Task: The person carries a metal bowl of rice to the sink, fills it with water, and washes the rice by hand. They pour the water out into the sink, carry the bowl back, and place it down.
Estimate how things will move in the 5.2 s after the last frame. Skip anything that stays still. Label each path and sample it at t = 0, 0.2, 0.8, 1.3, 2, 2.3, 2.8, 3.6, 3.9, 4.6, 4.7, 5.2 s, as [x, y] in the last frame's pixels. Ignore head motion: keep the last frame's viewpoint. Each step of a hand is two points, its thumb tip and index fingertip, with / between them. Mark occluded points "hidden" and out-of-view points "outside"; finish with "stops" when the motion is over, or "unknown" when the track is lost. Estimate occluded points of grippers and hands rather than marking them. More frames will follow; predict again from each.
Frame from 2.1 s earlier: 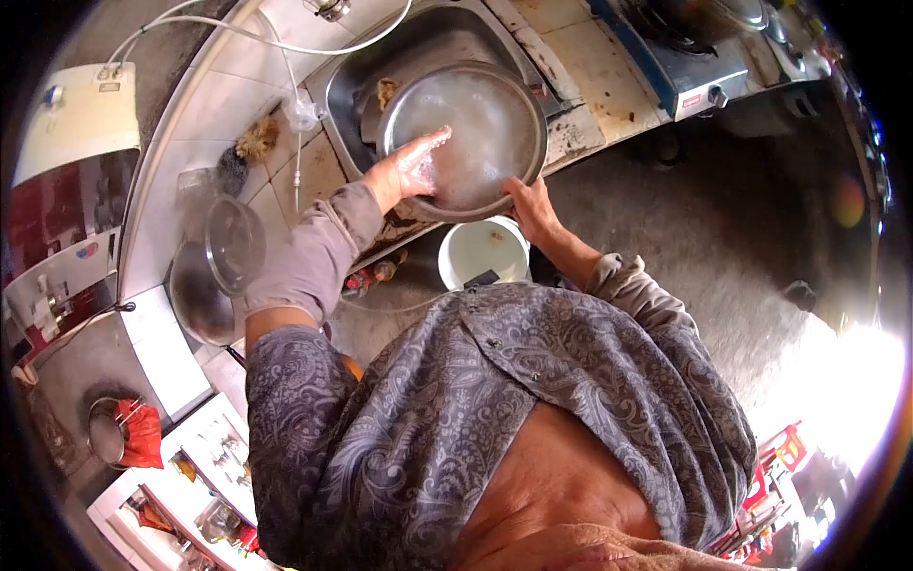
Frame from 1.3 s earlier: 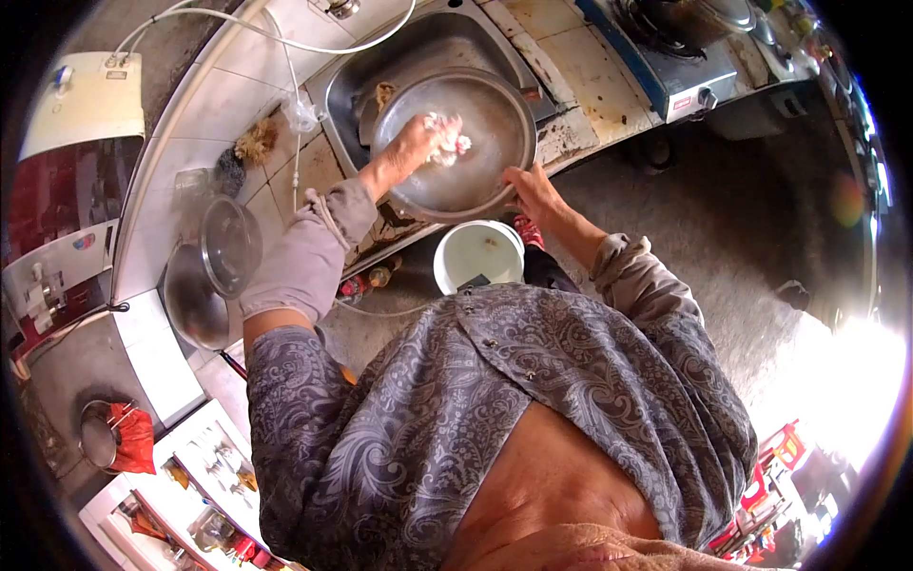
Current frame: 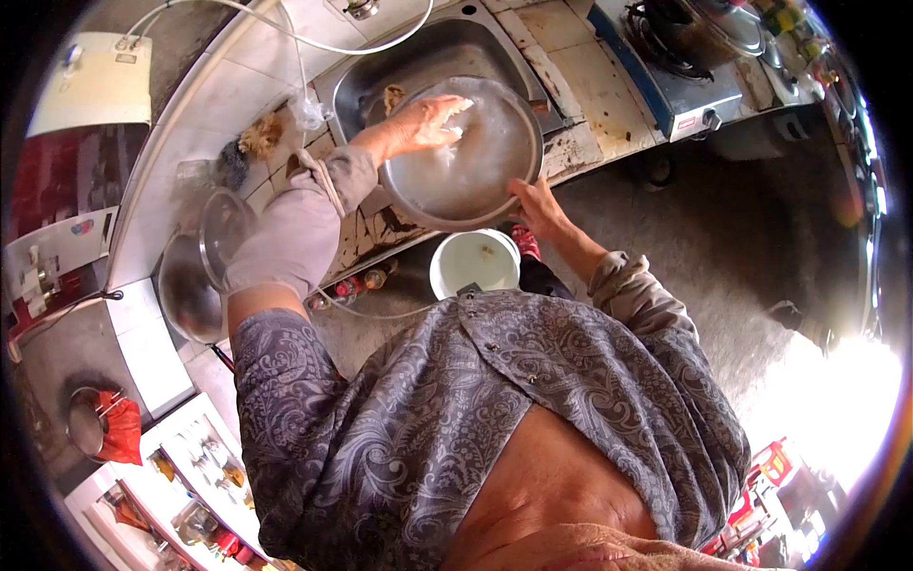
left hand: [458, 134]/[467, 104] [456, 134]/[457, 96] [477, 135]/[485, 127] [487, 149]/[488, 149] [450, 162]/[466, 148] [419, 164]/[428, 143] [457, 126]/[466, 129] [474, 142]/[476, 135] [492, 173]/[499, 153] [460, 134]/[460, 126] [449, 131]/[460, 106] [474, 133]/[478, 120]

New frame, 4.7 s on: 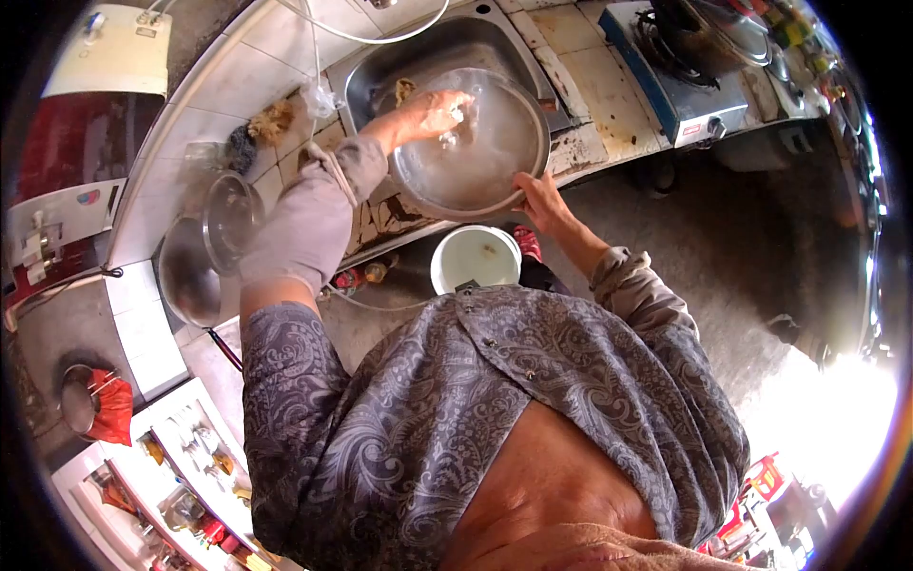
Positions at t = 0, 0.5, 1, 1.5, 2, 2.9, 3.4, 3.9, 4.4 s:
left hand: [459, 123]/[471, 100] [483, 127]/[487, 115] [482, 103]/[485, 111] [489, 178]/[511, 156] [478, 145]/[485, 116] [479, 116]/[481, 106] [398, 125]/[390, 113] [398, 139]/[392, 131] [399, 152]/[389, 148]

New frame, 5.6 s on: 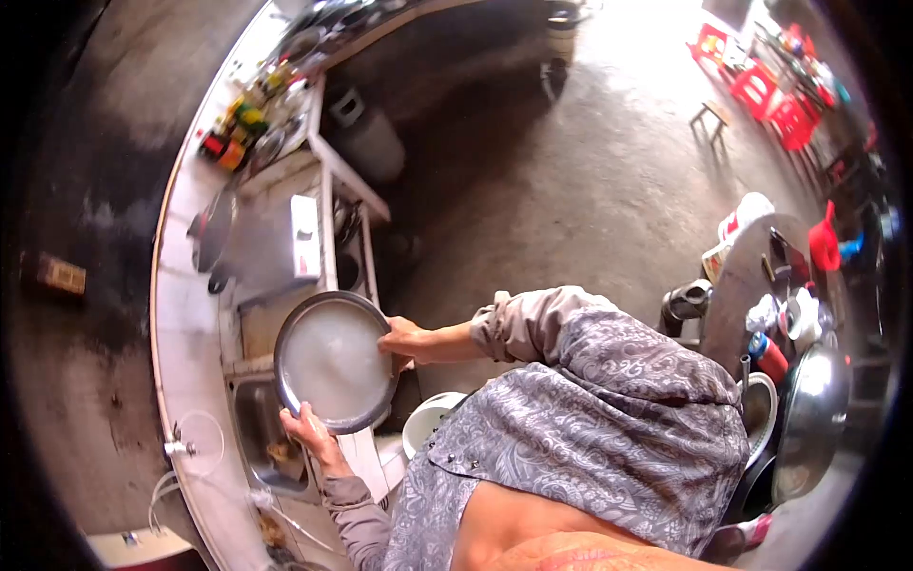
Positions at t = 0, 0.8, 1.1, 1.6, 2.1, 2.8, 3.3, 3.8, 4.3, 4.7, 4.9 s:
wide metal bowl of rice: [337, 363] [660, 99] [712, 92] [774, 127] [816, 162] [825, 203] [828, 213] stops
left hand: [304, 405]/[300, 405] [624, 81]/[620, 78] [686, 65]/[683, 64] [760, 101]/[759, 98] [813, 145]/[812, 142] [827, 191]/[826, 189] [830, 203]/[830, 202] stops
right hand: [379, 350]/[371, 339] [687, 126]/[686, 126] [727, 116]/[727, 120] [778, 147]/[777, 155] [814, 172]/[813, 177] [821, 204]/[819, 209] [823, 211]/[821, 216] stops

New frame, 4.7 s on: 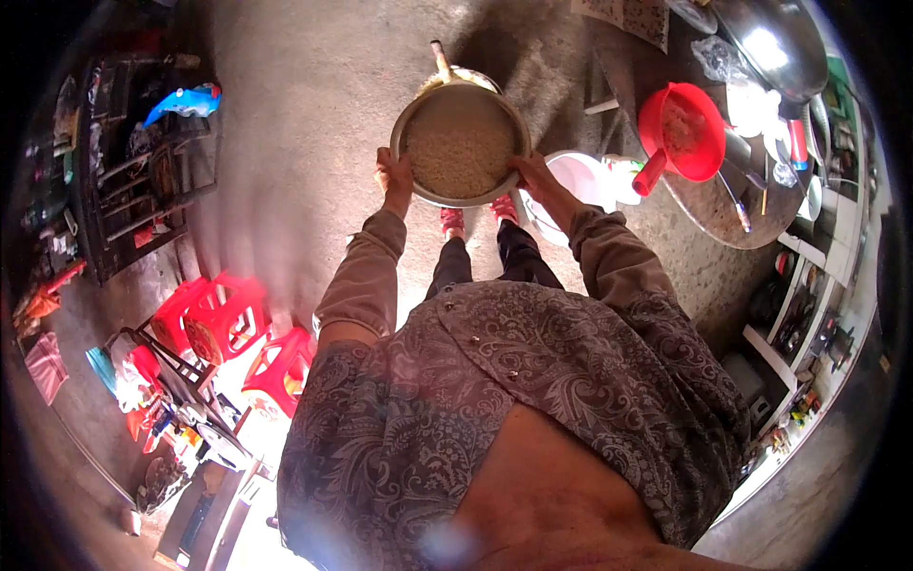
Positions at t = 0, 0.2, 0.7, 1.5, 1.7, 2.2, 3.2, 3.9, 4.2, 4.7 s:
wide metal bowl of rice: [459, 144] [458, 143] [458, 145] [459, 147] [460, 147] [457, 149] [451, 150] [456, 155] [459, 166] [568, 266]
left hand: [407, 155]/[397, 156] [406, 155]/[396, 155] [405, 156]/[396, 155] [407, 155]/[398, 157] [407, 154]/[397, 156] [406, 154]/[397, 156] [399, 156]/[392, 155] [399, 158]/[384, 149] [406, 164]/[393, 155] [525, 229]/[510, 216]
right hand: [507, 157]/[507, 152] [505, 157]/[505, 153] [505, 161]/[503, 155] [504, 165]/[505, 161] [504, 163]/[504, 160] [502, 167]/[502, 162] [496, 169]/[496, 167] [499, 171]/[493, 173] [470, 193]/[480, 177] [561, 258]/[566, 238]

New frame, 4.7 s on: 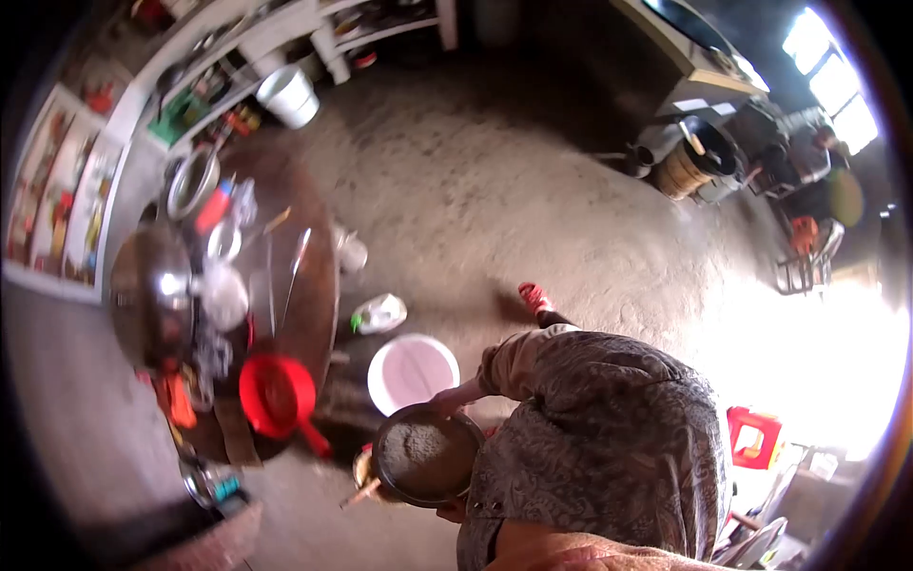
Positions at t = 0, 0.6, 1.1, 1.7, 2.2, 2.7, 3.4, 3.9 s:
wide metal bowl of rice: [428, 454] [444, 87] [356, 19] [274, 14] [259, 31] [239, 28] [227, 19] [233, 9]
empty shiny steel bowl: hidden hidden [204, 43] [204, 43] [204, 43] [203, 41] [199, 40] [216, 12]
left hand: [423, 478]/[423, 481] [370, 194]/[375, 197] [339, 27]/[341, 20] [208, 53]/[211, 53] [196, 49]/[200, 53] [200, 50]/[205, 49] [191, 52]/[192, 53] [203, 24]/[203, 25]
right hand: [443, 422]/[428, 416] [477, 120]/[479, 121] [410, 48]/[402, 34] [310, 26]/[306, 20] [271, 43]/[275, 43] [250, 37]/[251, 34] [248, 24]/[251, 26] [271, 27]/[275, 32]

